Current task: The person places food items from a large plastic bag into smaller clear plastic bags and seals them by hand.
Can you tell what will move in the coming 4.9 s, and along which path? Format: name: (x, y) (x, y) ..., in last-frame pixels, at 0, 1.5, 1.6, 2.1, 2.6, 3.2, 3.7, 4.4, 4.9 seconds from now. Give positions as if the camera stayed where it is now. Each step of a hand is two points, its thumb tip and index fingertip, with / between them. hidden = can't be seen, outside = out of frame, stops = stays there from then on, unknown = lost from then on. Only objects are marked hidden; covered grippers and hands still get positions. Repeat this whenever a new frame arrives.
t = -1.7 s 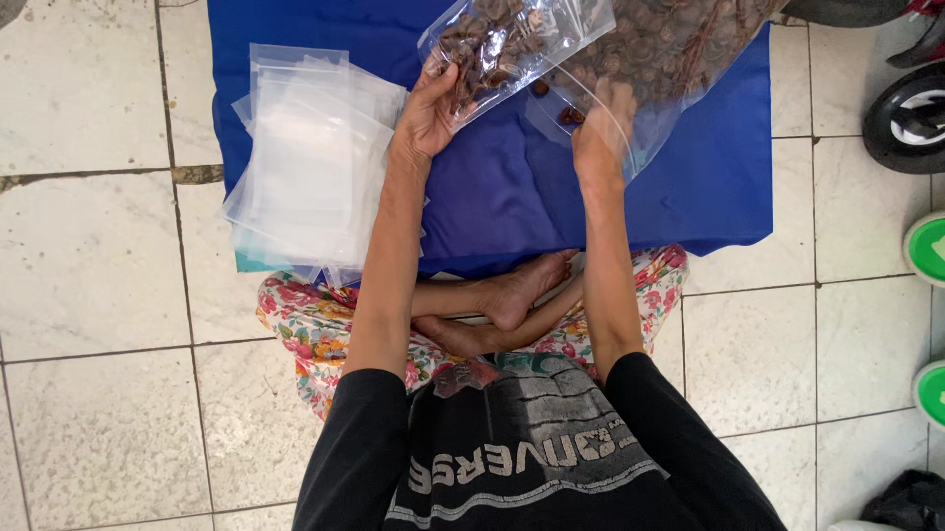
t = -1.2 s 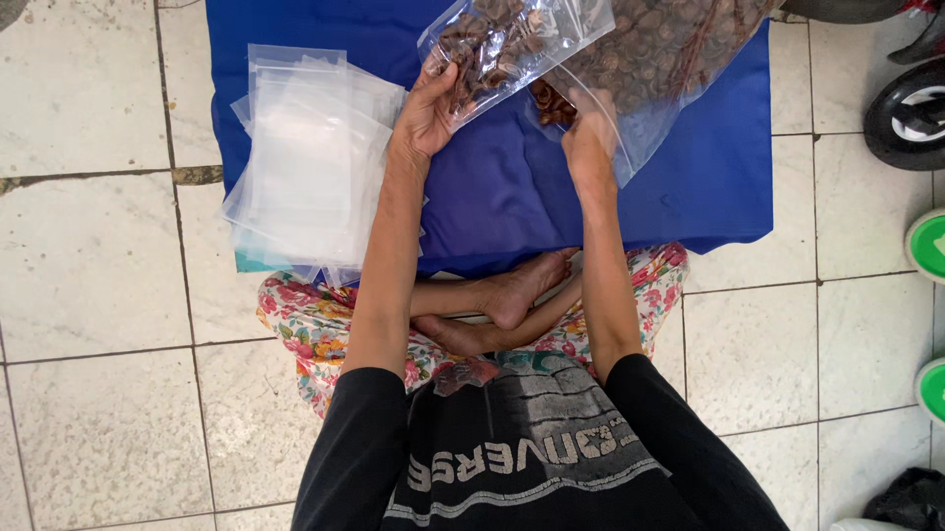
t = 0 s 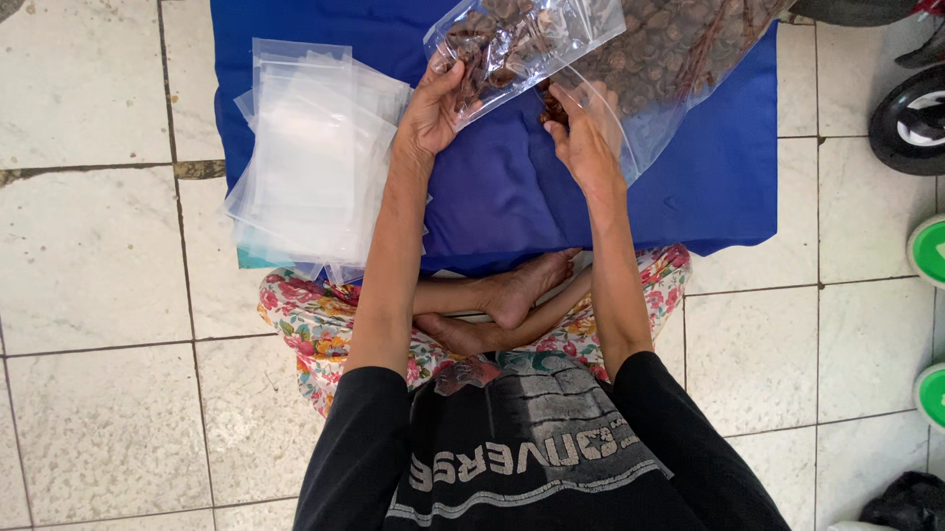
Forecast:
small clear zip bag of brown snacks: (521, 44) (527, 52) (529, 52) (529, 52) (537, 57) (528, 50) (519, 42) (524, 45) (526, 47)
handful of brown snack pieces: (557, 108) (658, 63) (671, 25) (634, 6) (627, 9) hidden hidden hidden hidden
left hand: (463, 69)/(461, 39) (468, 73)/(474, 38) (468, 77)/(468, 40) (469, 76)/(471, 38) (479, 83)/(481, 50) (471, 72)/(480, 42) (464, 69)/(467, 40) stops
right hand: (550, 125)/(554, 87) (666, 70)/(674, 47) (676, 35)/(679, 12) (632, 12)/(631, 5) (601, 4)/(623, 17) outside (581, 143)/(561, 115) (570, 125)/(583, 102) (582, 123)/(577, 115)

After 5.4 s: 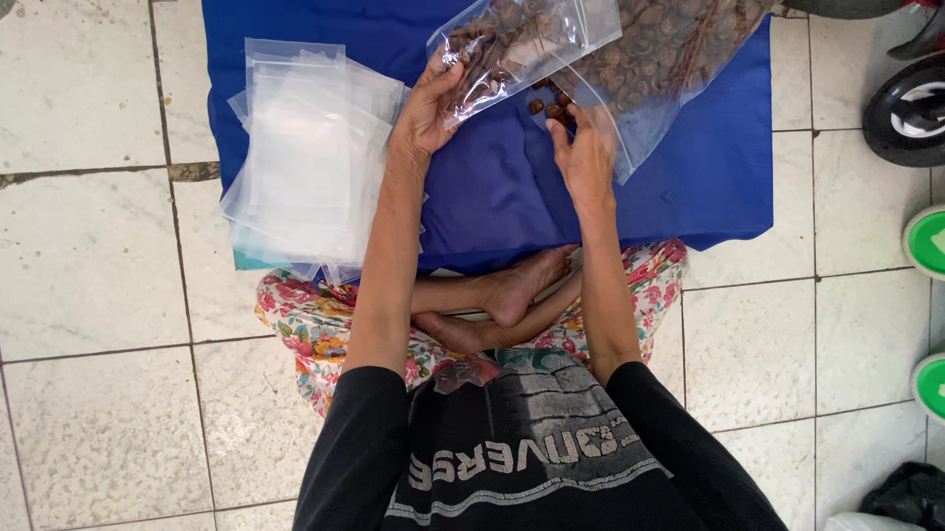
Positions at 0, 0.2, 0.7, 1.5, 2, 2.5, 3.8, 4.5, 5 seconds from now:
handful of brown snack pieces: hidden hidden (570, 117) (561, 144) (647, 7) (648, 36) (638, 26) (627, 6) hidden
right hand: (550, 119)/(571, 105) (559, 118)/(569, 104) (567, 116)/(570, 104) (548, 137)/(547, 125) (660, 13)/outside (631, 14)/(624, 12) (653, 23)/(616, 8) outside outside

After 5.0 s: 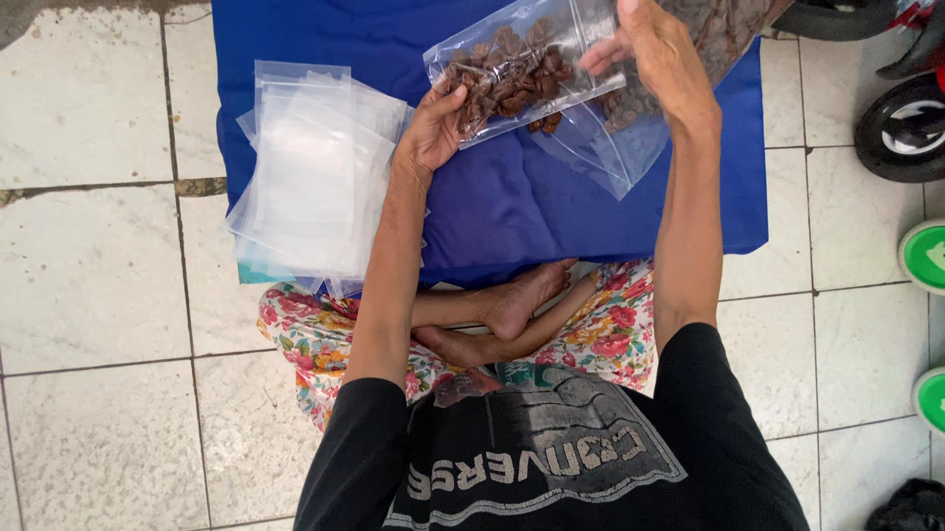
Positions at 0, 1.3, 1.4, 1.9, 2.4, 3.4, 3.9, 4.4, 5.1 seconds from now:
left hand: (467, 91)/(472, 68) (454, 80)/(452, 65) (453, 81)/(451, 70) (454, 81)/(452, 68) stops
right hand: (628, 4)/outside (563, 136)/(564, 108) (562, 136)/(562, 105) (562, 123)/(559, 101) (560, 114)/(551, 111) (573, 132)/(558, 112) (552, 109)/(559, 98) (582, 121)/(564, 105) (560, 109)/(561, 100)

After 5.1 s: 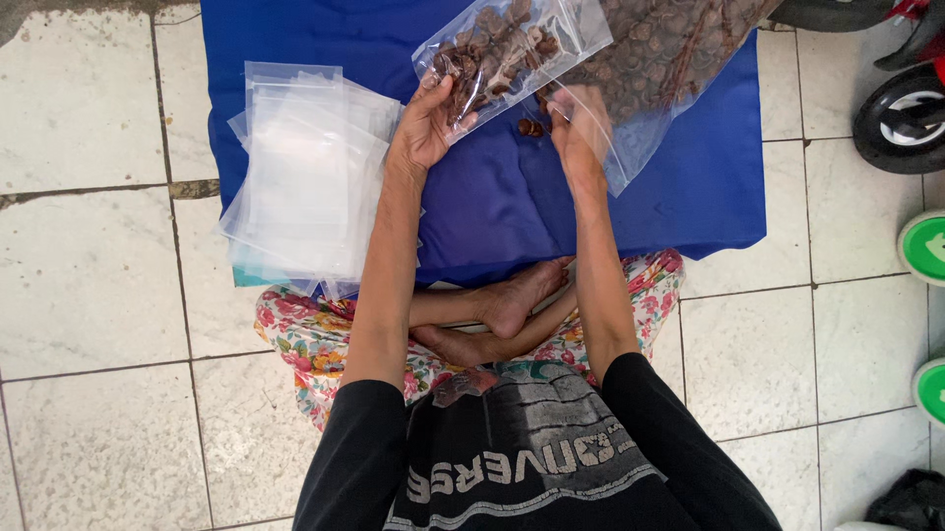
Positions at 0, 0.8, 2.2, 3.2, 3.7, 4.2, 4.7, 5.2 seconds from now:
right hand: (555, 109)/(557, 99) (560, 105)/(555, 93) (547, 106)/(544, 97) (550, 115)/(547, 94) (558, 114)/(557, 88) (555, 125)/(542, 114) (555, 118)/(545, 104) (545, 120)/(546, 115)

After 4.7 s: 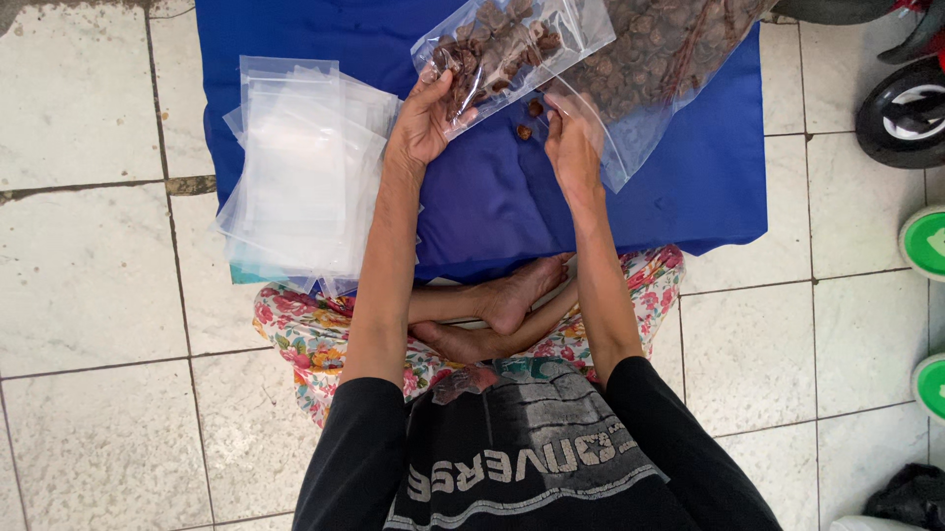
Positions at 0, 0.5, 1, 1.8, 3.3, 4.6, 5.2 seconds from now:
handful of brown snack pieces: hidden (555, 117) (558, 117) (526, 127) (628, 30) hidden hidden
left hand: (451, 78)/(451, 59) (451, 77)/(451, 60) (451, 78)/(451, 61) (452, 79)/(452, 59) (456, 82)/(460, 60) (465, 94)/(468, 75) (453, 79)/(463, 67)
right hand: (555, 113)/(545, 98) (545, 115)/(546, 110) (555, 118)/(546, 99) (525, 135)/(516, 116) (613, 38)/(616, 15) (620, 4)/(557, 27) outside

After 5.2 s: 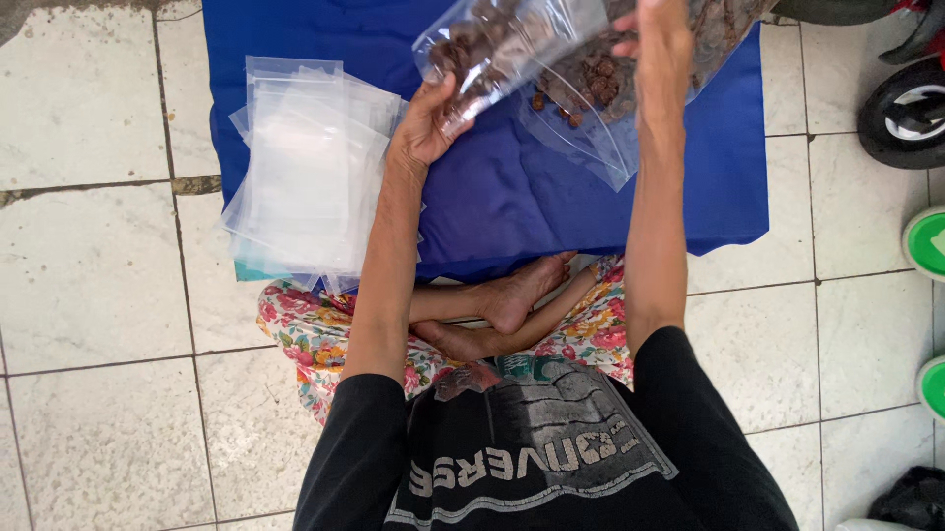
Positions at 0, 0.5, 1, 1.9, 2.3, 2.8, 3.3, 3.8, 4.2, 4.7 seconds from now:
right hand: outside (561, 127)/(564, 94) (565, 67)/(596, 26) (569, 112)/(553, 97) (549, 123)/(545, 108) (545, 121)/(547, 98) (543, 124)/(548, 112) (517, 139)/(525, 110) (527, 130)/(532, 119) (531, 130)/(531, 120)

